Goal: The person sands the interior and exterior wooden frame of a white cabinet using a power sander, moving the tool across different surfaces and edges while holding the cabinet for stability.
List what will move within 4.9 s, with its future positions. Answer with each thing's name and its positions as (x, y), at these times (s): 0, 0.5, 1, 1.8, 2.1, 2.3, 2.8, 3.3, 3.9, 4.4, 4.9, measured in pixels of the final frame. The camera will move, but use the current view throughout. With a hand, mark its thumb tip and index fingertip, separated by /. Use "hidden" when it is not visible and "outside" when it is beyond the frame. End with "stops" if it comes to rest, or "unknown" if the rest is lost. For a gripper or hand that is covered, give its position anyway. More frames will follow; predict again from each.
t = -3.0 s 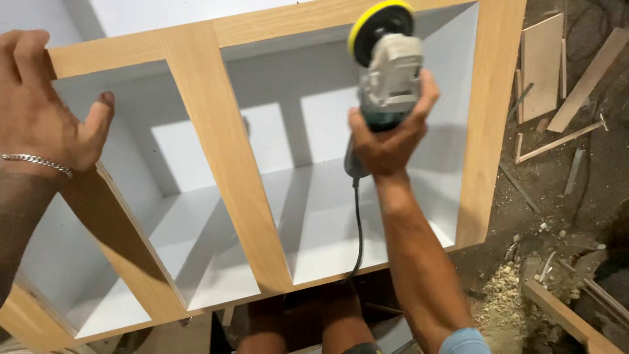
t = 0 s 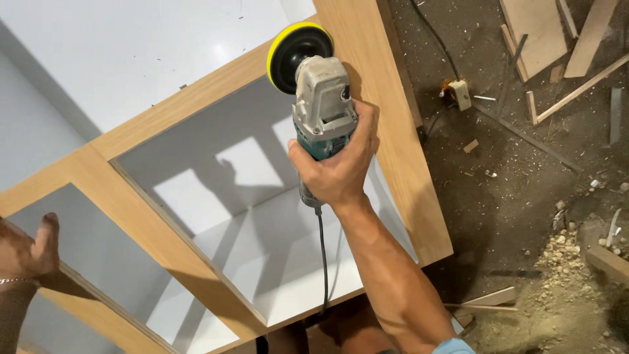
green corded power sander with yellow disc: (320, 113) (317, 129) (287, 140) (222, 175) (259, 160) (300, 140) (290, 141) (287, 147) (283, 234) (334, 279) (238, 241)
right hand: (299, 143)/(342, 110) (292, 159)/(334, 124) (275, 168)/(312, 132) (232, 198)/(252, 153) (259, 185)/(279, 144) (283, 166)/(315, 130) (278, 168)/(312, 133) (266, 176)/(297, 144) (260, 250)/(296, 208) (317, 282)/(357, 231) (213, 211)/(221, 203)

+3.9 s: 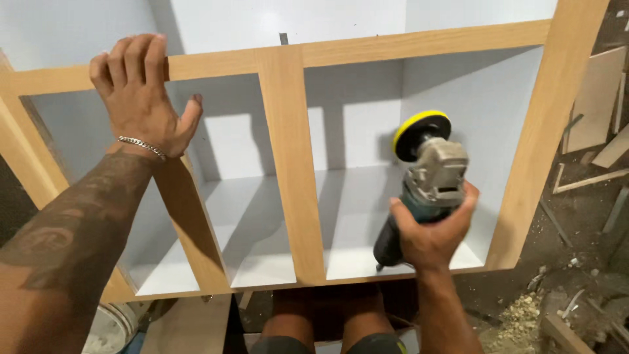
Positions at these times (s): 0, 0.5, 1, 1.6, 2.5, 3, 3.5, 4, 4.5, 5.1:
green corded power sander with yellow disc: (426, 192) (461, 246) (385, 183) (381, 158) (377, 174) (368, 203) (406, 311) (451, 299) (328, 325) (286, 307)
left hand: (195, 99)/(164, 47) (304, 148)/(311, 109) (240, 47)/(204, 46) (229, 36)/(193, 72) (227, 39)/(189, 69) unknown
right hand: (395, 198)/(447, 174) (451, 242)/(495, 212) (387, 146)/(373, 144) (382, 111)/(355, 127) (374, 127)/(350, 139) (372, 157)/(347, 176) (401, 291)/(392, 264) (414, 303)/(448, 215) (304, 324)/(287, 271) (281, 313)/(263, 262)

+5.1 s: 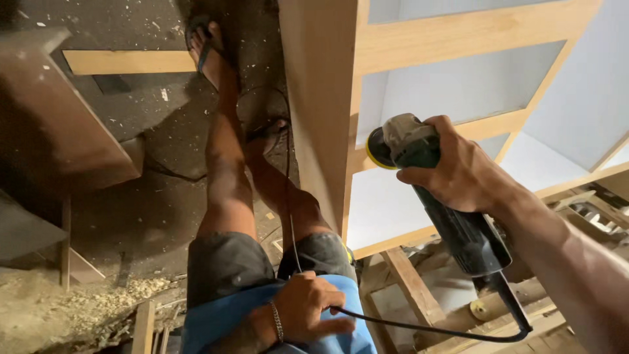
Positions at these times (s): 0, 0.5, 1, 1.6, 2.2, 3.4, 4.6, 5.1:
green corded power sander with yellow disc: (439, 187) (422, 170) (420, 173) (446, 166) (425, 167) (472, 153) (544, 127) (552, 231)
left hand: (352, 339)/(329, 315) (362, 321)/(342, 313) (364, 321)/(344, 312) (366, 320)/(347, 312) (370, 319)/(354, 312) (376, 289)/(386, 281) (430, 230)/(438, 231) (404, 183)/(405, 142)
right hand: (401, 173)/(423, 133) (385, 163)/(404, 127) (382, 164)/(401, 132) (409, 157)/(431, 128) (386, 160)/(406, 131) (430, 146)/(443, 119) (507, 120)/(522, 97) (533, 214)/(535, 202)

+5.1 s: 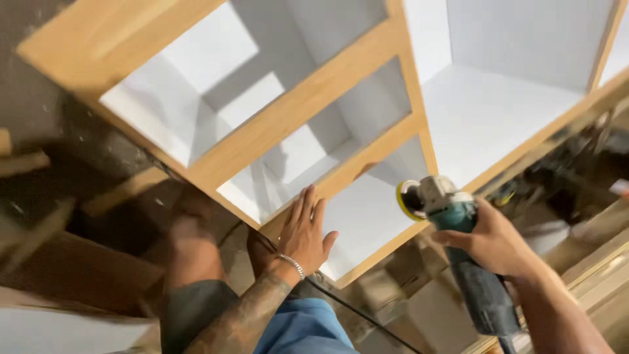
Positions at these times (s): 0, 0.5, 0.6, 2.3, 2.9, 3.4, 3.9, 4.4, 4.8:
green corded power sander with yellow disc: (464, 246) (384, 276) (369, 281) hidden (360, 26) (432, 69) (442, 81) (446, 76) (448, 79)
left hand: (336, 231)/(323, 197) (328, 29)/(319, 19) outside outside (434, 160)/(440, 147) (423, 174)/(430, 166) (425, 182)/(431, 174) (425, 179)/(429, 175) (427, 185)/(432, 176)
right hand: (437, 238)/(450, 216) (377, 264)/(380, 238) (361, 264)/(367, 242) unknown

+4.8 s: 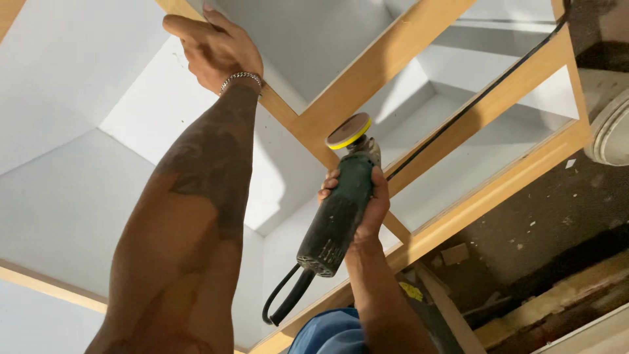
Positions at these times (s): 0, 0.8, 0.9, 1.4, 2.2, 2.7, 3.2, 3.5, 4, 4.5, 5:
green corded power sander with yellow disc: (342, 203) (340, 197) (341, 197) (348, 190) (344, 202) (343, 201) (344, 201) (346, 200) (361, 189) (374, 194) (371, 189)
right hand: (376, 171)/(341, 170) (372, 169)/(339, 170) (373, 168)/(337, 170) (383, 158)/(346, 162) (376, 171)/(341, 173) (372, 171)/(340, 173) (375, 171)/(346, 172) (376, 170)/(348, 174) (391, 157)/(362, 159) (403, 161)/(373, 162) (397, 155)/(368, 157)

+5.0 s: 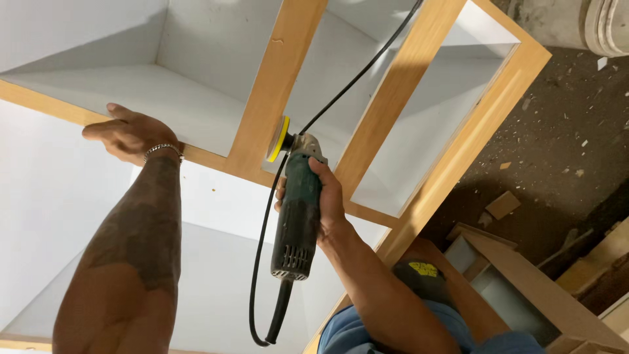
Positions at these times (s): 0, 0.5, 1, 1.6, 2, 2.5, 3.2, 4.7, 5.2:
green corded power sander with yellow disc: (299, 201) (304, 183) (309, 166) (335, 109) (356, 64) (347, 86) (345, 89) (550, 158) outside
left hand: (107, 110)/(113, 129) (106, 113)/(112, 133) (106, 113)/(113, 132) (106, 114)/(113, 134) (107, 115)/(113, 135) (107, 117)/(114, 135) (106, 114)/(111, 134) (278, 167)/(247, 141) (347, 181)/(331, 163)
right hand: (310, 161)/(289, 171) (314, 141)/(290, 157) (319, 125)/(295, 141) (346, 64)/(322, 79) (372, 10)/(344, 30) (361, 34)/(336, 55) (355, 44)/(330, 62) (537, 149)/(546, 115) outside

